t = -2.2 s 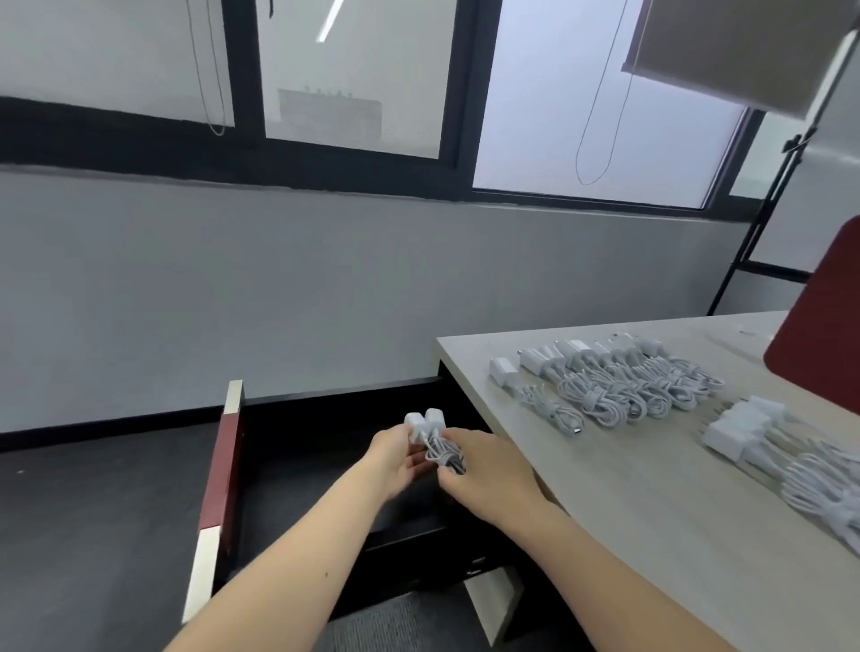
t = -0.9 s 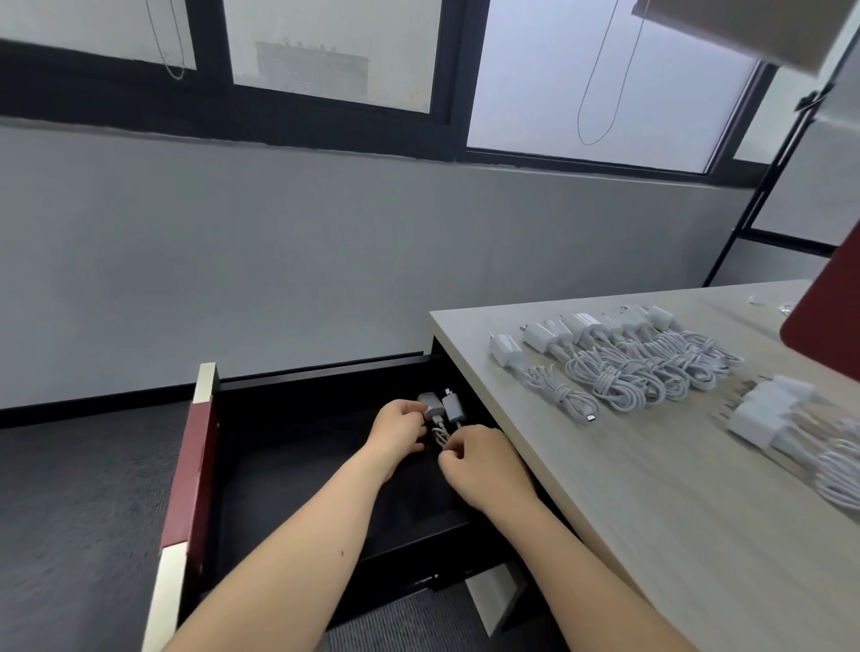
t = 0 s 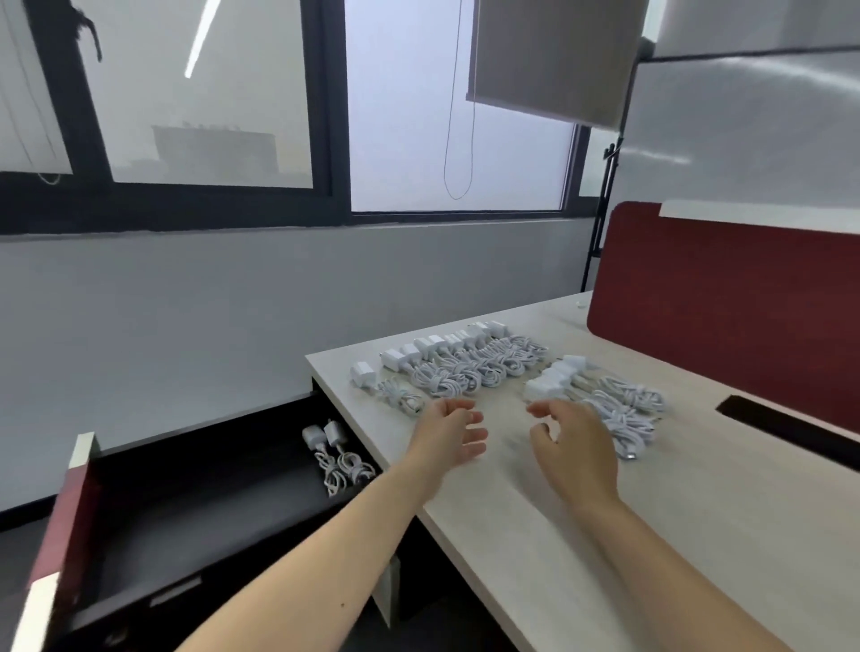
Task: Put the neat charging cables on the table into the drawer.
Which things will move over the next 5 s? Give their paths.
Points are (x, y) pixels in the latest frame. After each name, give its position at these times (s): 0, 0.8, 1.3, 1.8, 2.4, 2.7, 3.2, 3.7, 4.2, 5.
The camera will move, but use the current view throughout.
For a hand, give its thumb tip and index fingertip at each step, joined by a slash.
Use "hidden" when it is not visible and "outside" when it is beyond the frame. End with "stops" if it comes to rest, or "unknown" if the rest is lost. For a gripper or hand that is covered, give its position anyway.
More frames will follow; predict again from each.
pair of white chargers with coiled cables: (602, 422) (554, 422) (509, 424) (322, 432) (299, 468) (308, 474) (299, 471) (314, 477) stops
pair of white chargers with coiled cables: (602, 401) (602, 401) (602, 401) (602, 401) (602, 401) (602, 401) (602, 401) (602, 401) (602, 401) (578, 393)
left hand: (466, 420)/(472, 409) (541, 415)/(552, 418) (488, 399)/(514, 402) (280, 395)/(316, 410) (280, 440)/(290, 452) (280, 445)/(273, 451) (266, 452)/(278, 445) (335, 384)/(345, 369) (529, 413)/(548, 403) (544, 398)/(559, 393)
right hand: (541, 429)/(527, 410) (563, 452)/(582, 433) (510, 465)/(524, 433) (302, 469)/(316, 439) (278, 491)/(296, 471) (293, 486)/(314, 466) (302, 475)/(300, 479) (407, 399)/(392, 391) (609, 419)/(608, 393) (605, 405)/(606, 395)

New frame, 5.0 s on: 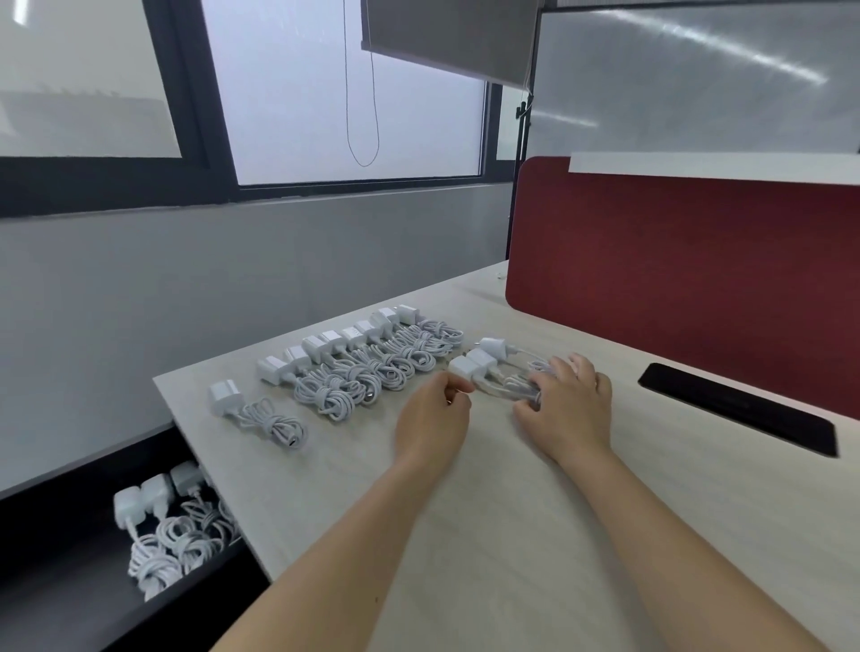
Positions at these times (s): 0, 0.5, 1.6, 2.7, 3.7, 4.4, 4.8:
pair of white chargers with coiled cables: (500, 380) (483, 405) (92, 507) (106, 572) (98, 548) stops
pair of white chargers with coiled cables: (281, 403) (281, 403) (281, 403) (281, 403) (281, 401) (274, 419) (174, 468)
left hand: (455, 400)/(473, 393) (458, 400)/(447, 389) (25, 495)/(52, 504) (59, 542)/(74, 547) (245, 418)/(240, 388) (207, 423)/(176, 431) (118, 456)/(154, 453)
right hand: (526, 397)/(528, 383) (488, 432)/(490, 415) (39, 569)/(64, 555) (90, 566)/(96, 581) (252, 432)/(310, 376) (272, 449)/(268, 412) (155, 526)/(128, 479)

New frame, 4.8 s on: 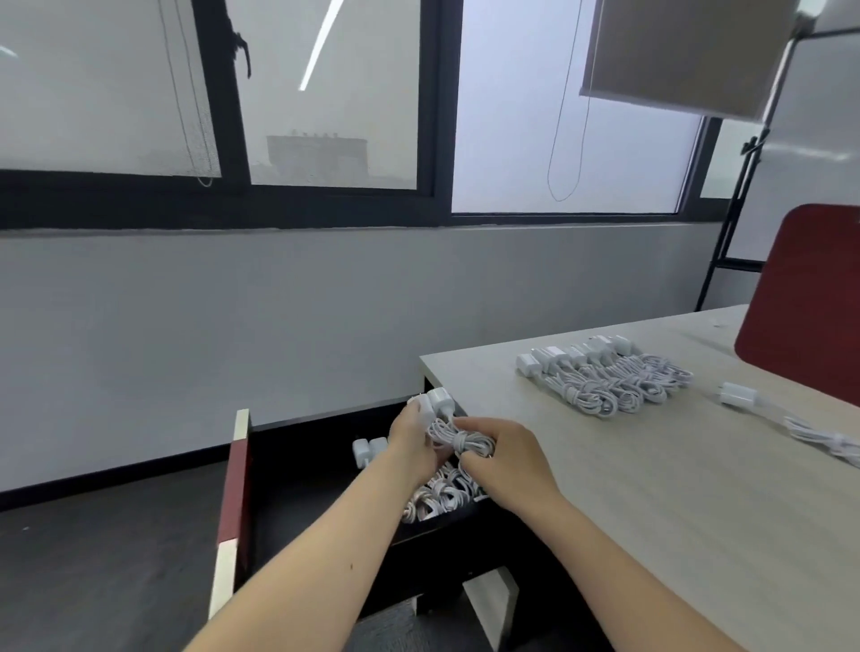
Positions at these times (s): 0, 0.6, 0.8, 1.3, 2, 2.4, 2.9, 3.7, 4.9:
pair of white chargers with coiled cables: (449, 426) (344, 470) (346, 477) (348, 496) (350, 482) stops
white charger with coiled cable: (790, 421) (790, 421) (790, 421) (790, 421) (790, 421) (768, 416) (764, 428) (677, 432) (673, 472)
white charger with coiled cable: (564, 386) (564, 386) (564, 386) (564, 386) (564, 386) (564, 386) (564, 386) (568, 392) (656, 475)
left hand: (423, 405)/(443, 410) (323, 460)/(327, 457) (326, 460)/(332, 467) (323, 464)/(316, 457) (637, 422)/(651, 404) (708, 434)/(722, 410) (699, 432)/(708, 406) (617, 428)/(603, 396) (617, 456)/(632, 479)
right hand: (469, 460)/(450, 422) (350, 495)/(339, 496) (346, 504)/(342, 502) (360, 477)/(347, 467) (703, 447)/(684, 437) (817, 458)/(815, 425) (810, 451)/(810, 463) (670, 438)/(677, 425) (656, 504)/(675, 482)

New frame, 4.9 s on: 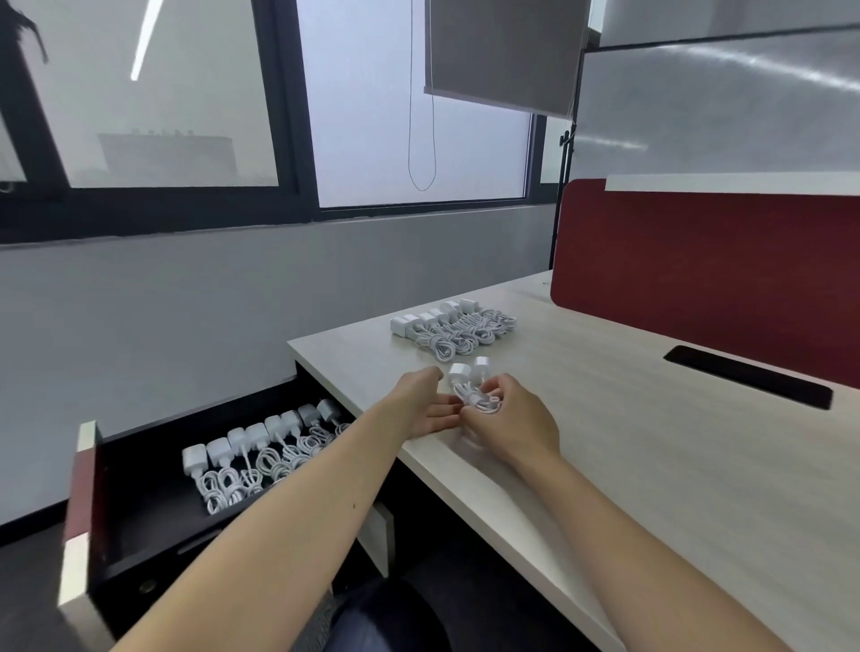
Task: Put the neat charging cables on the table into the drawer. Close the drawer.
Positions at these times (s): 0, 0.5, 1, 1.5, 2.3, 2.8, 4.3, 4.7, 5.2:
white charger with coiled cable: (484, 387) (425, 388) (239, 431) (178, 478) (203, 492) (271, 455) hidden hidden hidden
white charger with coiled cable: (465, 389) (405, 395) (205, 438) (153, 481) (176, 516) (176, 516) hidden hidden hidden
upper drawer with red handle: (208, 491) (208, 491) (208, 491) (208, 491) (261, 478) (290, 468) (338, 425) stops
lower drawer with red handle: hidden hidden hidden hidden hidden hidden (336, 482) (298, 513) (262, 529)
left hand: (441, 382)/(452, 397) (392, 353)/(417, 369) (197, 395)/(214, 410) (166, 437)/(171, 451) (173, 401)/(133, 390) (216, 397)/(198, 413) (337, 425)/(345, 473) (263, 534)/(234, 528) (184, 581)/(158, 565)
right hand: (465, 409)/(479, 391) (416, 428)/(418, 393) (216, 466)/(221, 437) (152, 496)/(162, 487) (207, 473)/(197, 484) (291, 429)/(267, 431) (323, 408)/(313, 369) (310, 425)/(300, 410) (317, 425)/(309, 418)

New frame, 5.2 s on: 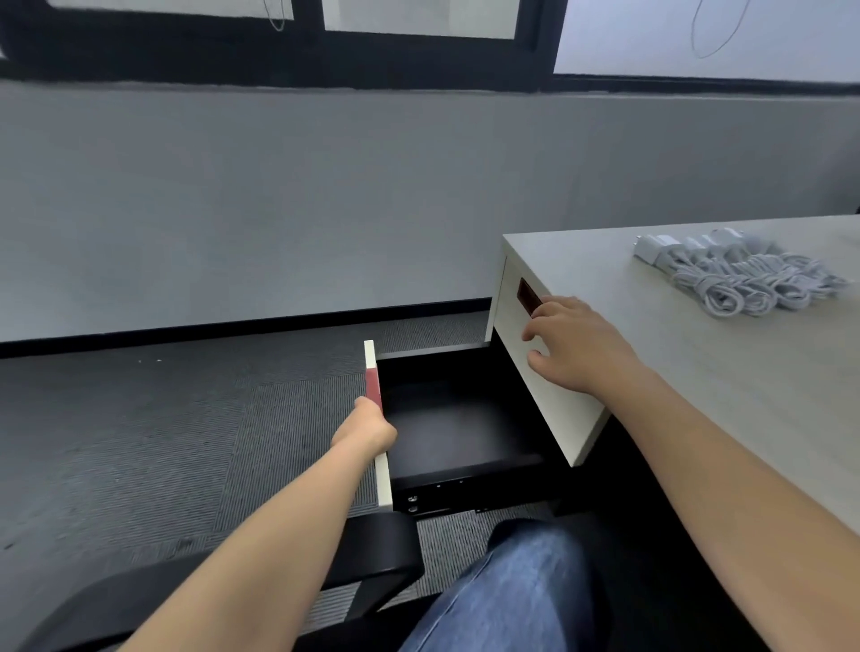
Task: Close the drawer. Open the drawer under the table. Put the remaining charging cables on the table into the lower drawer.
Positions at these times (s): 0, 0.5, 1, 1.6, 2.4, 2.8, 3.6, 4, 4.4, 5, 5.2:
lower drawer with red handle: (450, 423) (442, 426) (427, 429) (418, 407) stops
pair of white chargers with coiled cables: (697, 278) (697, 278) (697, 278) (697, 278) (689, 272) (673, 290) (493, 340) (487, 398) (491, 412) (495, 401) (494, 398)
left hand: (376, 434)/(358, 409) (358, 440)/(355, 383) (343, 436)/(342, 404) (539, 285)/(545, 268) (642, 275)/(668, 261) (637, 290)/(652, 269) (481, 333)/(492, 326) (476, 389)/(493, 385) (474, 401)/(483, 400) (468, 398)/(473, 386) (473, 395)/(478, 387)
right hand: (533, 345)/(522, 332) (533, 345)/(523, 334) (533, 342)/(523, 333) (602, 296)/(586, 279) (698, 295)/(722, 270) (669, 313)/(686, 292) (499, 366)/(507, 343) (499, 421)/(496, 410) (501, 438)/(497, 429) (493, 430)/(482, 426) (494, 429)/(483, 427)

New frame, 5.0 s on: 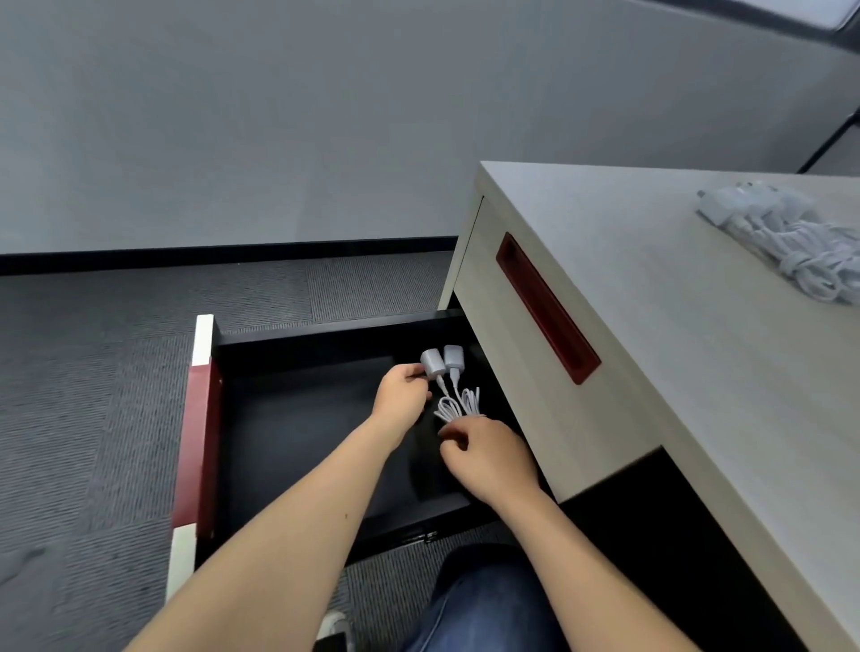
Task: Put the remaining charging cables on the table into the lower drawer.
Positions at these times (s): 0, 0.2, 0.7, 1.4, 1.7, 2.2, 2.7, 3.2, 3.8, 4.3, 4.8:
pair of white chargers with coiled cables: (451, 391) (451, 388) (472, 395) stops
pair of white chargers with coiled cables: (777, 249) (777, 249) (777, 249) (777, 249) (777, 249) (764, 212) (753, 214) (677, 246) (644, 310) (632, 309) (597, 327)
bunch of white chargers with coiled cables: (809, 230) (809, 230) (809, 230) (809, 230) (809, 230) (792, 230) (801, 244) (736, 261) (743, 280) (777, 291) (777, 291)
left hand: (416, 386)/(423, 367) (423, 383)/(430, 370) (424, 350)/(442, 337) (733, 272)/(764, 260) (808, 264)/(804, 243) (825, 240)/(814, 214) (808, 243)/(814, 229) (728, 277)/(731, 242) (656, 280)/(696, 258) (572, 252)/(572, 238) (569, 299)/(579, 307)
right hand: (451, 439)/(436, 429) (453, 440)/(437, 432) (468, 431)/(443, 408) outside/(851, 292) outside (834, 240)/(842, 226) (838, 261)/(840, 252) (765, 296)/(763, 275) (766, 326)/(727, 283) (659, 372)/(653, 359) (629, 414)/(618, 364)

